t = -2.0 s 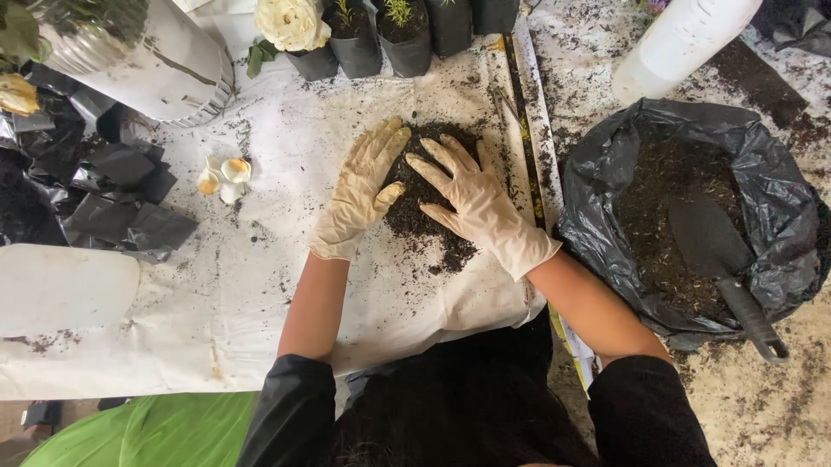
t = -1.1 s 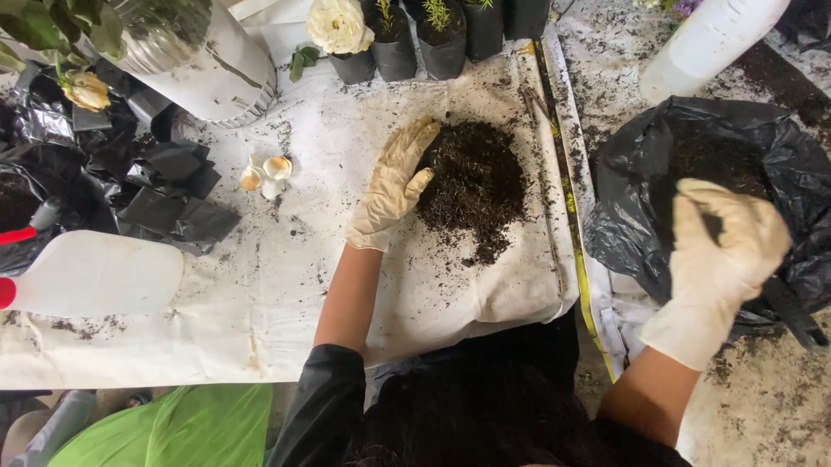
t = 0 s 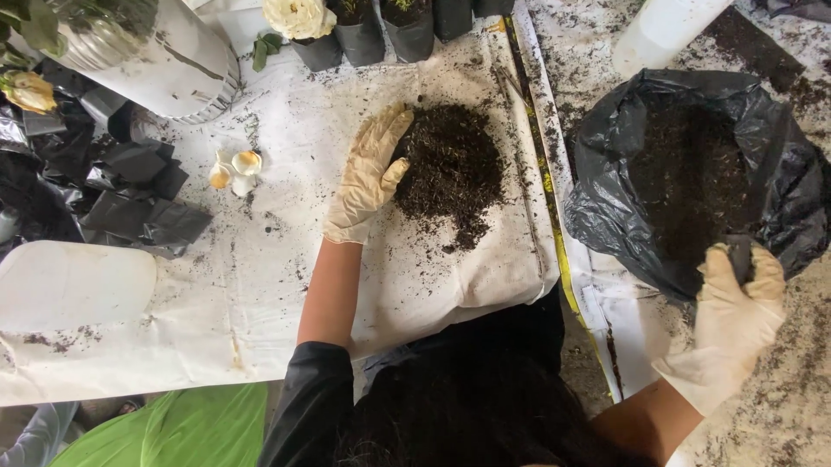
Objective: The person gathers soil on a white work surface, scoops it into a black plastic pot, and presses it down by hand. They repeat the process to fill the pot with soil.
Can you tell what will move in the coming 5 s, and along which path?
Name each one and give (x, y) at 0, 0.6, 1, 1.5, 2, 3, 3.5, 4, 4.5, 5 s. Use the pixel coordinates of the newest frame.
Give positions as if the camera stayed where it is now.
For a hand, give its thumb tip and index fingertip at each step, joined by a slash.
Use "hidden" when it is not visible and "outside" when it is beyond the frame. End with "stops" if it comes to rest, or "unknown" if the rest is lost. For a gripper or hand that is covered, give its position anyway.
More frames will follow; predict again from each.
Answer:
black garden trowel: (730, 223) (467, 171) (446, 169) (416, 184) (416, 190) (497, 163) (488, 164) (432, 172) (415, 196) (474, 178)
left hand: (408, 161)/(409, 113) (416, 162)/(410, 109) (384, 154)/(383, 99) (372, 151)/(370, 96) (375, 156)/(372, 97) (391, 157)/(389, 99) (407, 153)/(396, 103) (392, 153)/(387, 100) (379, 156)/(356, 87) (386, 157)/(368, 90)
right hand: (712, 256)/(738, 248) (479, 217)/(487, 184) (454, 226)/(464, 195) (456, 232)/(446, 212) (440, 245)/(444, 219) (500, 214)/(510, 185) (494, 218)/(504, 192) (460, 222)/(456, 201) (449, 244)/(450, 225) (499, 230)/(503, 214)

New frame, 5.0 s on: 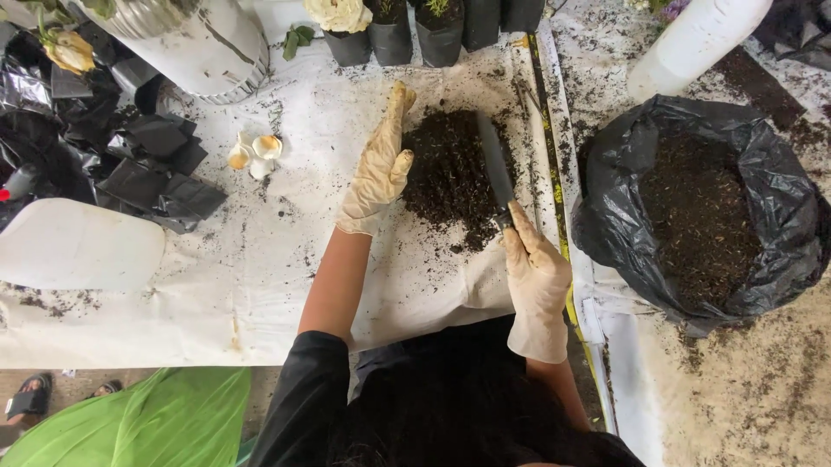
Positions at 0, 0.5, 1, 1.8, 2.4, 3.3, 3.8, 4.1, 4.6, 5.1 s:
black garden trowel: (497, 176) (482, 171) (448, 182) (487, 171) (436, 197) (499, 154) (429, 184) (438, 195) (478, 183) (488, 177)
left hand: (411, 152)/(400, 89) (416, 154)/(407, 94) (387, 138)/(372, 83) (399, 142)/(386, 88) (402, 144)/(390, 92) (406, 144)/(394, 95) (407, 144)/(397, 96) stops
right hand: (509, 236)/(515, 220) (506, 229)/(501, 209) (489, 242)/(477, 220) (499, 230)/(498, 210) (462, 257)/(462, 231) (504, 219)/(513, 196) (473, 240)/(462, 223) (469, 256)/(471, 232) (505, 244)/(510, 221) (531, 233)/(528, 221)

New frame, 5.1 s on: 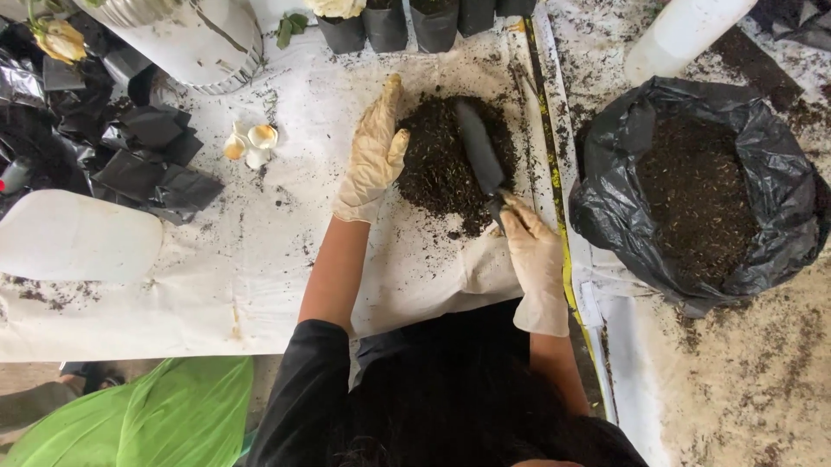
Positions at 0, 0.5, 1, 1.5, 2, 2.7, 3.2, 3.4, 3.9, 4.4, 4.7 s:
black garden trowel: (484, 165) (674, 184) (684, 232) (683, 220) stops
left hand: (406, 133)/(395, 87) (406, 133)/(394, 89) (406, 133)/(395, 89) (410, 131)/(401, 82) (410, 125)/(402, 78) (410, 121)/(402, 74) (407, 116)/(399, 68) (407, 114)/(400, 67) (410, 113)/(405, 65) (407, 122)/(403, 75) (403, 123)/(402, 79)
right hand: (529, 221)/(525, 209) (667, 242)/(682, 221) (706, 266)/(722, 249) (761, 189)/(770, 165) (733, 59)/(738, 37) (719, 36)/outside (720, 36)/outside (729, 18)/outside (720, 27)/outside outside (765, 18)/(755, 33)

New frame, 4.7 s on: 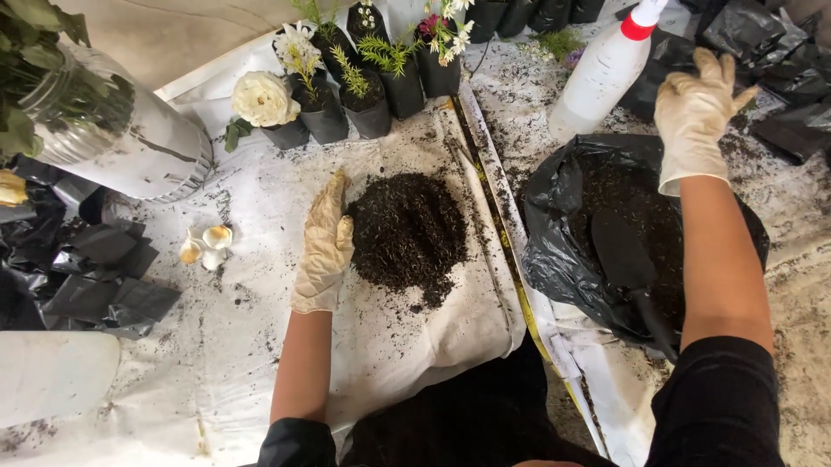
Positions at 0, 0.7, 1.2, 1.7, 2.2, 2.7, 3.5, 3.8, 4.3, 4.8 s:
black plastic bag pot: hidden hidden (447, 185) (340, 209) (350, 198) (348, 201) (359, 218) stops
left hand: (347, 214)/(339, 175) (349, 216)/(341, 177) (344, 219)/(325, 173) (366, 211)/(292, 182) (354, 223)/(302, 178) (351, 219)/(293, 176) (351, 220)/(326, 188) (350, 228)/(322, 185) (353, 217)/(313, 184) (351, 218)/(318, 183)

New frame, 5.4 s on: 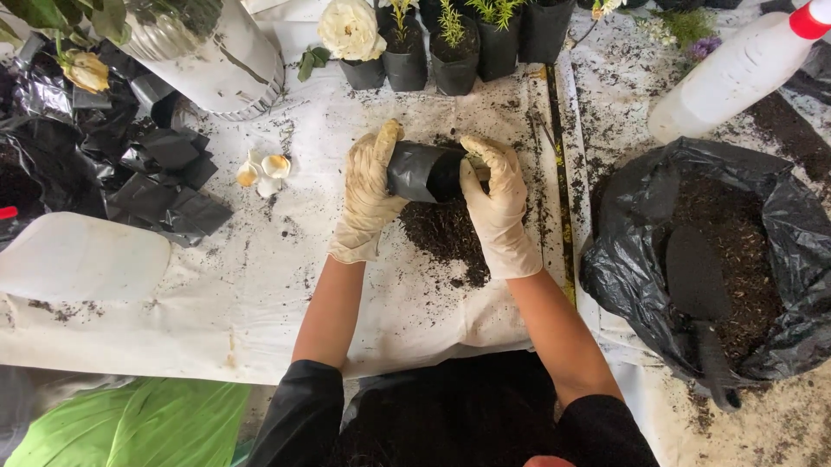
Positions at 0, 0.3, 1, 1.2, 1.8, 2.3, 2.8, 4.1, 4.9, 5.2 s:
black plastic bag pot: (426, 173) (411, 158) (422, 164) (422, 162) (423, 166) stops
left hand: (420, 177)/(389, 125) (410, 172)/(365, 114) (418, 180)/(392, 116) (433, 175)/(406, 117) (428, 192)/(402, 121) (426, 184)/(401, 123) (428, 194)/(410, 137) (428, 191)/(411, 143) (428, 191)/(413, 142) (426, 189)/(411, 137)
right hand: (470, 157)/(475, 140) (473, 148)/(492, 130) (457, 213)/(477, 194) (470, 222)/(460, 207) (431, 166)/(420, 133) (467, 235)/(468, 166) (484, 210)/(495, 200) (457, 225)/(456, 169) (461, 181)/(466, 181) (464, 178)/(443, 132)

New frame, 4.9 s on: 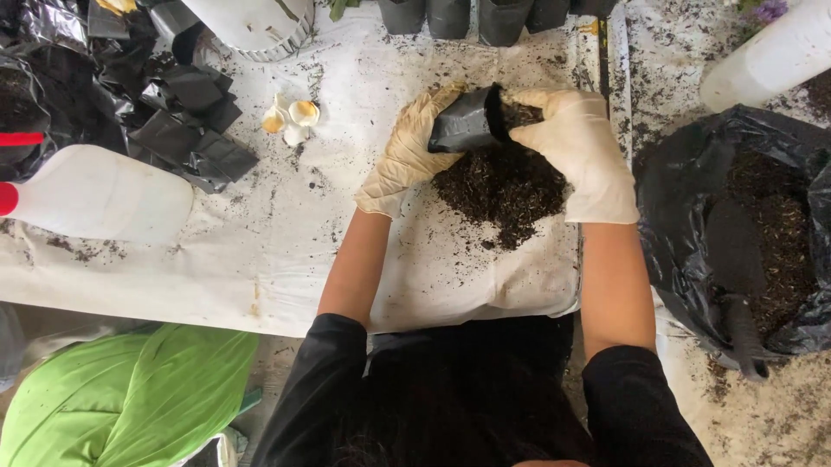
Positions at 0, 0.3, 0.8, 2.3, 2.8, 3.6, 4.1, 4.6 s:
left hand: (466, 145)/(454, 91) (464, 143)/(453, 85) (468, 144)/(452, 89) (462, 149)/(448, 92) (465, 140)/(458, 93) (474, 155)/(448, 87) (473, 133)/(429, 60) (472, 138)/(433, 67)
right hand: (510, 133)/(515, 133) (515, 130)/(495, 78) (459, 202)/(508, 145) (514, 123)/(507, 114) (482, 138)/(490, 109) (475, 158)/(483, 133) (501, 87)/(516, 52) (480, 97)/(515, 80)

